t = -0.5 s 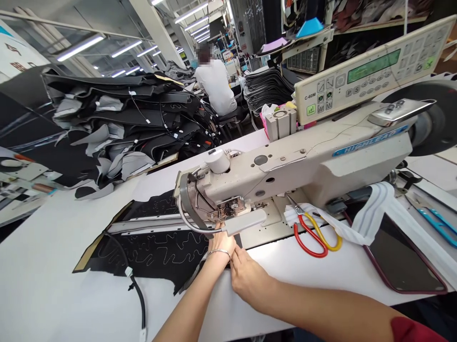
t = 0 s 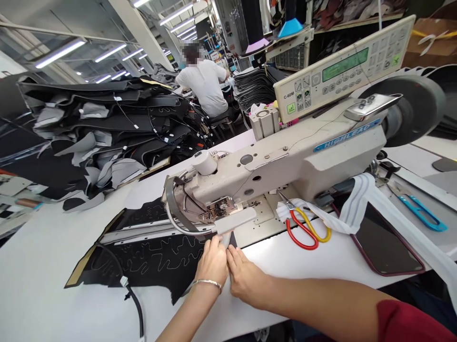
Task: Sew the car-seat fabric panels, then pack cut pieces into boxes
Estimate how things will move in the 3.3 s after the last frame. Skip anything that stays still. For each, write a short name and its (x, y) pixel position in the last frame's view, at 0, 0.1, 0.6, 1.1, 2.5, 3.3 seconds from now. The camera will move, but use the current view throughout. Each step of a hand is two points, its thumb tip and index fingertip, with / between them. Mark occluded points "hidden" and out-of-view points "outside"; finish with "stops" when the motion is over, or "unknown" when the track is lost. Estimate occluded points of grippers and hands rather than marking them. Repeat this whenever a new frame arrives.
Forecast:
black seat cover panel with orange stripe: (146, 243) (146, 247) (136, 247) (139, 243) (137, 247) (135, 239)
left hand: (221, 252)/(227, 253) (222, 255)/(231, 255) (225, 238)/(231, 233) (220, 239)/(227, 230) (231, 243)/(233, 238) (220, 230)/(224, 230)
right hand: (231, 280)/(226, 264) (229, 281)/(224, 264) (223, 259)/(221, 248) (227, 255)/(229, 250) (226, 265)/(226, 256) (237, 247)/(228, 244)

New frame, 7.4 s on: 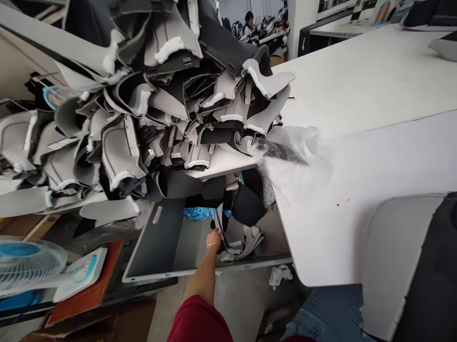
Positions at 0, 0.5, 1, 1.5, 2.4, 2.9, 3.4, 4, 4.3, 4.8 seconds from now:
black seat cover panel with orange stripe: (432, 280) outside outside outside outside hidden hidden hidden outside outside
curved grey fabric piece: (225, 228) (224, 215) (270, 91) outside outside outside outside outside outside outside
left hand: (224, 229)/(221, 231) (228, 221)/(228, 226) (310, 213)/(280, 247) outside outside unknown

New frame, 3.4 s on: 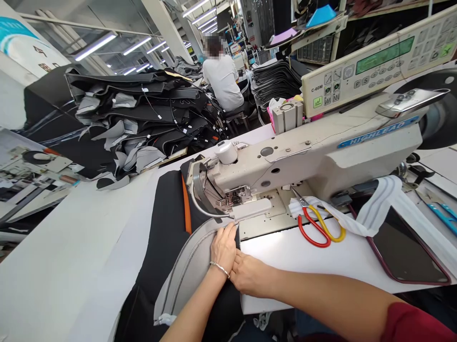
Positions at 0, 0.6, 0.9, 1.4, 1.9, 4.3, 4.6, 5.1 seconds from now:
curved grey fabric piece: (191, 266) (190, 266) (194, 263) (196, 264) (198, 266) (207, 265) (202, 270) (204, 270)
white plastic strip: hidden hidden hidden hidden hidden hidden (252, 237) (240, 249)
left hand: (228, 239)/(236, 226) (229, 236)/(237, 225) (234, 229)/(239, 219) (237, 226)/(243, 218) (239, 226)/(245, 224) (242, 243)/(245, 240) (240, 248)/(247, 235) (233, 236)/(239, 224)
right hand: (231, 278)/(222, 267) (231, 277)/(222, 266) (238, 269)/(230, 259) (243, 265)/(236, 258) (244, 263)/(235, 259) (281, 193)/(279, 192) (266, 266)/(262, 268) (245, 253)/(240, 245)

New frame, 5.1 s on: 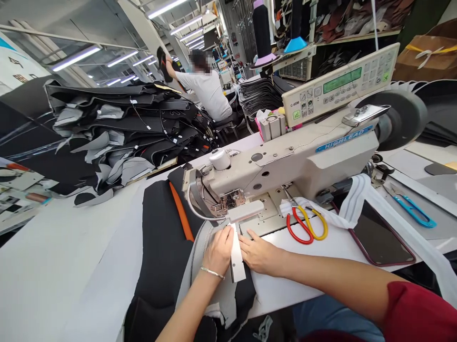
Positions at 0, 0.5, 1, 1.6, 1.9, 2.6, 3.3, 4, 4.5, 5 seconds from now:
curved grey fabric piece: (201, 277) (202, 275) (200, 276) (202, 274) (203, 262) (210, 255) (212, 256) (212, 253) (207, 248) (208, 245)
white plastic strip: (236, 253) (241, 250) (241, 249) (241, 249) (239, 239) (240, 237) (240, 237) (238, 239) (235, 231) (235, 226)
left hand: (229, 241)/(235, 229) (234, 237)/(237, 229) (236, 236)/(237, 232) (236, 236)/(237, 236) (237, 241)/(237, 238) (217, 285)/(231, 270) (241, 251)/(245, 251) (236, 251)/(242, 251) (233, 235)/(237, 236) (234, 238)/(238, 233)
right hand: (241, 257)/(236, 249) (243, 261)/(240, 258) (244, 262)/(241, 260) (243, 259)/(240, 260) (238, 251)/(240, 251) (250, 280)/(245, 271) (249, 291)/(250, 286) (244, 284)/(244, 280) (243, 261)/(242, 262) (243, 254)/(240, 254)

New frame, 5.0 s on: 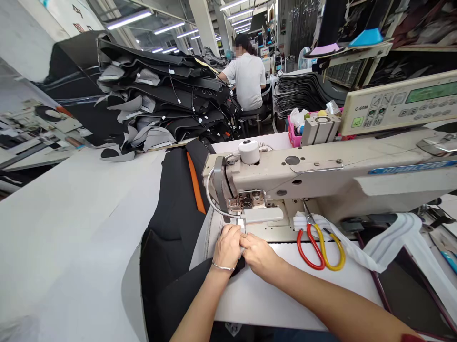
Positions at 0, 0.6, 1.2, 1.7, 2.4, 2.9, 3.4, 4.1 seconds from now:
black seat cover panel with orange stripe: (181, 228) (180, 225) (183, 221) (184, 215) (186, 206) (189, 197) (187, 194) (185, 195)
curved grey fabric piece: (210, 234) (210, 230) (213, 224) (210, 220) (208, 211) (209, 199) (210, 193) (209, 195)
left hand: (237, 235)/(242, 231) (238, 226)/(242, 228) (244, 240)/(248, 234) (241, 229)/(246, 229) (241, 232)/(246, 229) (236, 219)/(239, 221) stops
right hand: (243, 254)/(239, 253) (242, 245)/(240, 245) (249, 248)/(248, 252) (243, 248)/(239, 243) (241, 254)/(235, 243) (238, 246)/(233, 230) (239, 246)/(233, 233) (239, 246)/(233, 234)

